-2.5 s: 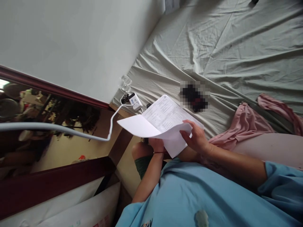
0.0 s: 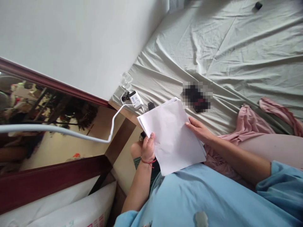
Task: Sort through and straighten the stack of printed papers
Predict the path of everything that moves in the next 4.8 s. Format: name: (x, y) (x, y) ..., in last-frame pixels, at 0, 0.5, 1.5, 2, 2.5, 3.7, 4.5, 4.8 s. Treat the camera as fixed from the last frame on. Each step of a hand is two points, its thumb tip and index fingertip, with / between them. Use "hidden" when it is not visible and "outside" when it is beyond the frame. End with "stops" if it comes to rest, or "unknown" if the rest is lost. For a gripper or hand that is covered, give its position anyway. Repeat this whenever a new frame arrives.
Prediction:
left hand: (153, 132)/(155, 132) (156, 132)/(159, 129) (163, 134)/(160, 127) unknown
right hand: (184, 124)/(183, 124) (186, 123)/(187, 125) (190, 118)/(186, 118) (188, 120)/(186, 116) (188, 122)/(183, 115) (187, 125)/(181, 116) (187, 123)/(184, 120) (188, 123)/(186, 125)

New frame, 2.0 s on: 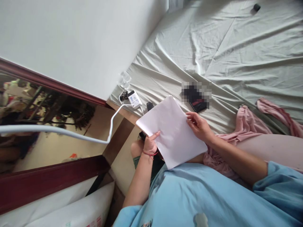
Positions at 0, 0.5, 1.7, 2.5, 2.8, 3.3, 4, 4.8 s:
right hand: (187, 120)/(185, 116) (187, 122)/(183, 116) (187, 125)/(180, 116) (186, 123)/(183, 120) (187, 123)/(186, 125) (187, 124)/(188, 128) (186, 121)/(187, 116) (192, 118)/(191, 118)

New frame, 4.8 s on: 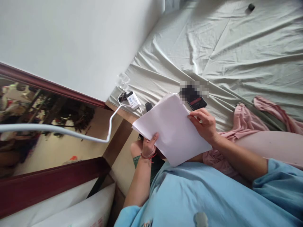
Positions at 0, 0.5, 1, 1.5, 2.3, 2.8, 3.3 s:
stack of white printed papers: (172, 130) (173, 129) (173, 130) (175, 131) (179, 134) (178, 133) (175, 130)
left hand: (157, 134)/(151, 126) (159, 135)/(153, 127) (159, 139)/(157, 136) unknown
right hand: (190, 117)/(189, 117) (190, 116)/(189, 117) (189, 115)/(187, 112) (181, 124)/(183, 130) (182, 129)/(183, 131) (183, 121)/(184, 126) (184, 120)/(182, 124)

